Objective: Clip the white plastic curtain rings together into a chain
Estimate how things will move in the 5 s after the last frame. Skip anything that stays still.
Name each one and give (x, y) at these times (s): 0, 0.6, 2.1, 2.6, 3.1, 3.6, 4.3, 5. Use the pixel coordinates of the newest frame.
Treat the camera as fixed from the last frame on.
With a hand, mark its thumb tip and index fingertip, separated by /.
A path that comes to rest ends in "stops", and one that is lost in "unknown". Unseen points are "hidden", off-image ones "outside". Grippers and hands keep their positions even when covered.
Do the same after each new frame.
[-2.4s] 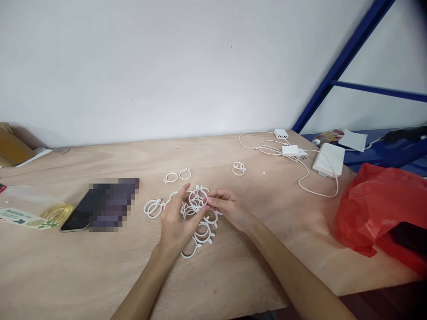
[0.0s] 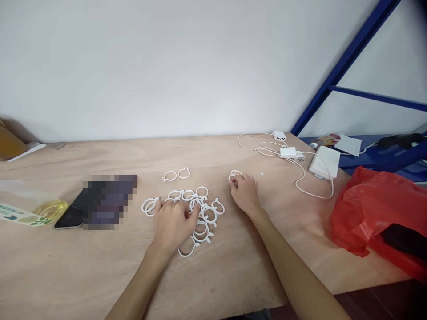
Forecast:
white plastic curtain ring: (236, 176) (200, 192) (221, 210) (214, 210) (210, 213) (209, 210) (213, 208) hidden
white plastic curtain ring: (235, 174) (235, 174) (235, 174) (235, 174) (235, 174) (235, 174) (235, 174) (217, 181)
left hand: (196, 204)/(188, 221) (196, 193)/(197, 207) (215, 209)/(212, 230) (214, 208)/(222, 223) (213, 205)/(215, 225) (212, 204)/(210, 223) (212, 204)/(211, 229) (201, 199)/(192, 219)
right hand: (231, 181)/(229, 183) (205, 198)/(202, 201) (214, 191)/(213, 202) (210, 192)/(207, 202) (216, 201)/(207, 202) (210, 203)/(198, 206) (218, 195)/(202, 211) (220, 187)/(214, 185)

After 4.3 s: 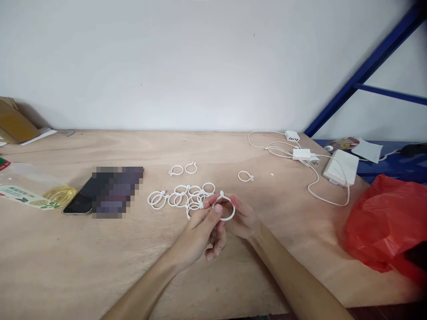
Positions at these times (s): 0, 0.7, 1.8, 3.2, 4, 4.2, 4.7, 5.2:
white plastic curtain ring: (244, 176) (226, 179) (220, 202) (231, 207) hidden hidden hidden hidden
white plastic curtain ring: (177, 170) (177, 170) (177, 170) (177, 170) (177, 170) (177, 171) (202, 195) (210, 187)
left hand: (223, 203)/(220, 229) (210, 197)/(199, 216) (218, 197)/(216, 219) (233, 209)/(237, 226) (176, 176)/(174, 178) (175, 174)/(173, 171) (205, 190)/(201, 194) (210, 198)/(210, 193)
right hand: (231, 195)/(211, 210) (230, 186)/(223, 183) (228, 195)/(209, 196) (226, 185)/(229, 200) (214, 193)/(209, 192) (216, 191)/(212, 191) (210, 197)/(203, 201) (218, 188)/(210, 195)

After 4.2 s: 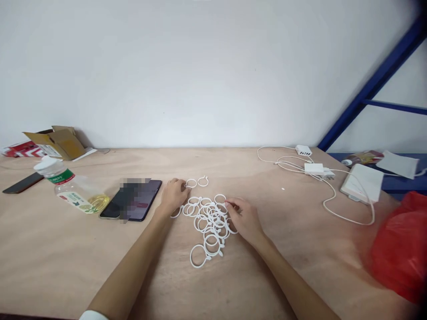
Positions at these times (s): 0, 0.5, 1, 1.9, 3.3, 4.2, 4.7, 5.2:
white plastic curtain ring: (191, 183) (213, 205) (219, 198) (230, 217) hidden hidden hidden hidden
white plastic curtain ring: (203, 182) (203, 182) (203, 182) (203, 182) (202, 183) (223, 208) (226, 209) (226, 211)
left hand: (188, 186)/(187, 184) (215, 200)/(212, 204) (220, 208)/(220, 204) (238, 227)/(224, 214) (201, 182)/(200, 181) (224, 203)/(223, 206) (232, 216)/(232, 209) (235, 218)/(234, 208)
right hand: (226, 202)/(222, 203) (219, 207)/(214, 211) (226, 199)/(220, 206) (230, 200)/(228, 208) (224, 199)/(224, 200) (228, 199)/(225, 199) (232, 199)/(228, 199) (231, 199)/(228, 203)

